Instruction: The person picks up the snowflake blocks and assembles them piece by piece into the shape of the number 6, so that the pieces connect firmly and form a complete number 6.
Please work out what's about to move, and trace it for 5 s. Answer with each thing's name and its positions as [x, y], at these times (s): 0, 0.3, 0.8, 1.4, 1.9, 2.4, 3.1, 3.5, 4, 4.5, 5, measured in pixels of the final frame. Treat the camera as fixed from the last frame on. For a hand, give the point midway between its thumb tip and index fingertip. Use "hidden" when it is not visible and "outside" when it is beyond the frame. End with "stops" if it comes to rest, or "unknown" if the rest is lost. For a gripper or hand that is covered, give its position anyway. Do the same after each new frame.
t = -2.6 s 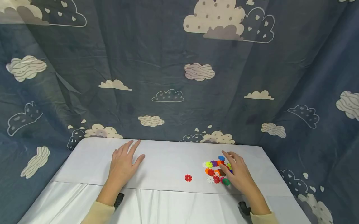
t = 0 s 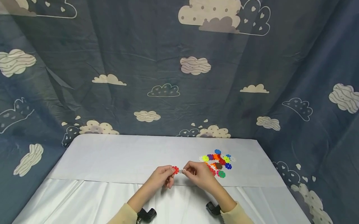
red snowflake block: [176, 170] [176, 172] [176, 175] [175, 174] [174, 175] [175, 178] [173, 174] [171, 175] [169, 172] stops
white snowflake block: [183, 171] [183, 172] [182, 175] [181, 175] [181, 175] [180, 178] [179, 174] [179, 175] [175, 171] stops
red snowflake block: [213, 172] [213, 172] [213, 172] [213, 172] [213, 172] [213, 172] [213, 172] [213, 172] [210, 170] [208, 167] [187, 170]
right hand: [187, 171] [187, 172] [186, 176] [186, 176] [185, 176] [185, 178] [187, 175] [187, 176] [215, 170] [211, 170] [192, 171]

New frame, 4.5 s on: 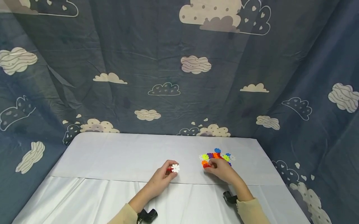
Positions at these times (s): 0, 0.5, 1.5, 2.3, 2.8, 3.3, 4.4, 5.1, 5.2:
white snowflake block: [176, 168] [176, 169] [177, 173] [176, 172] hidden hidden [177, 177] [175, 173] [175, 172]
red snowflake block: [208, 166] [187, 168] [183, 171] [181, 169] [173, 164] [170, 165] [180, 169] stops
red snowflake block: [208, 166] [208, 166] [208, 166] [208, 166] [208, 166] [207, 165] [188, 165] stops
right hand: [211, 168] [192, 169] [188, 172] [191, 165] [209, 155] [210, 167] [193, 161] stops

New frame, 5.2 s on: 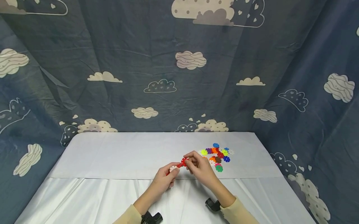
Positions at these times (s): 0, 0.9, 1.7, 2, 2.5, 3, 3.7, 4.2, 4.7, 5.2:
red snowflake block: hidden [166, 172] hidden hidden hidden hidden [170, 172] [169, 179] [170, 183] [170, 182]
white snowflake block: [173, 169] [172, 168] [172, 167] [172, 168] [172, 168] [171, 169] [176, 168] [174, 174] [174, 178] [174, 179]
right hand: [189, 159] [189, 160] [190, 159] [190, 159] [189, 160] [187, 162] [190, 160] [185, 162] [185, 165] [187, 162]

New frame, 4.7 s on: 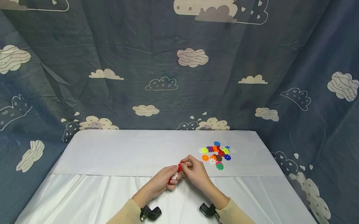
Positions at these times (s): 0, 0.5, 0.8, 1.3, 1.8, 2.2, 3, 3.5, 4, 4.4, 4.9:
red snowflake block: [181, 165] [184, 162] [183, 163] [183, 163] [188, 160] [182, 162] [179, 164] [174, 160] [174, 160] [174, 163] [178, 164]
orange snowflake block: [205, 158] [205, 158] [205, 158] [205, 158] [205, 158] [205, 158] [205, 158] [205, 158] [206, 158] [201, 155] [185, 160]
left hand: [186, 169] [185, 168] [185, 168] [186, 166] [184, 165] [179, 164] [180, 166] [180, 162] [181, 159] [181, 161] [184, 164]
right hand: [186, 163] [188, 160] [187, 161] [188, 160] [193, 157] [186, 162] [184, 165] [205, 150] [211, 159] [206, 156] [190, 157]

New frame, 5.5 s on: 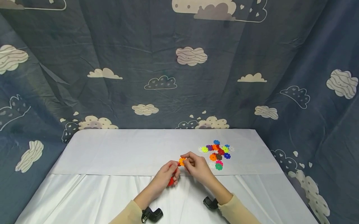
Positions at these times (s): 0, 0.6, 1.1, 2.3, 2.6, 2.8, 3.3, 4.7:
red snowflake block: [171, 182] [173, 183] [171, 185] [169, 185] [167, 188] [167, 189] [167, 190] [163, 185]
white snowflake block: [173, 175] [174, 177] [171, 178] [168, 179] [167, 182] hidden hidden hidden
orange snowflake block: [182, 161] [181, 162] [178, 163] [174, 163] [174, 165] [175, 165] [175, 166] [167, 160]
orange snowflake block: [213, 157] [213, 157] [213, 157] [198, 157] [187, 161] [183, 164] [181, 165] [173, 160]
right hand: [187, 158] [186, 157] [185, 160] [203, 158] [192, 162] [189, 164] [186, 166] [221, 165]

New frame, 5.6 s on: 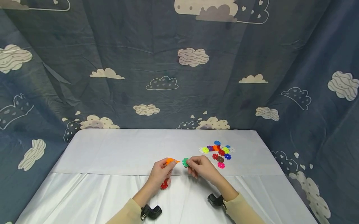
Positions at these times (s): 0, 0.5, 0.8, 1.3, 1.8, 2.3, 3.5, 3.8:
red snowflake block: [164, 185] [164, 186] [165, 187] [165, 190] [164, 188] [164, 187] [166, 188] [170, 192]
orange snowflake block: [169, 161] [171, 163] [171, 163] [169, 166] [167, 165] [164, 163] [165, 164] [170, 171]
green snowflake block: [186, 162] [184, 164] [183, 163] [181, 165] [180, 163] [176, 160] [178, 160] [179, 163]
white snowflake block: [214, 165] [214, 165] [214, 165] [214, 165] [213, 165] [187, 163] stops
right hand: [192, 165] [189, 167] [188, 166] [191, 165] [216, 165] [194, 164] [189, 166] [190, 165]

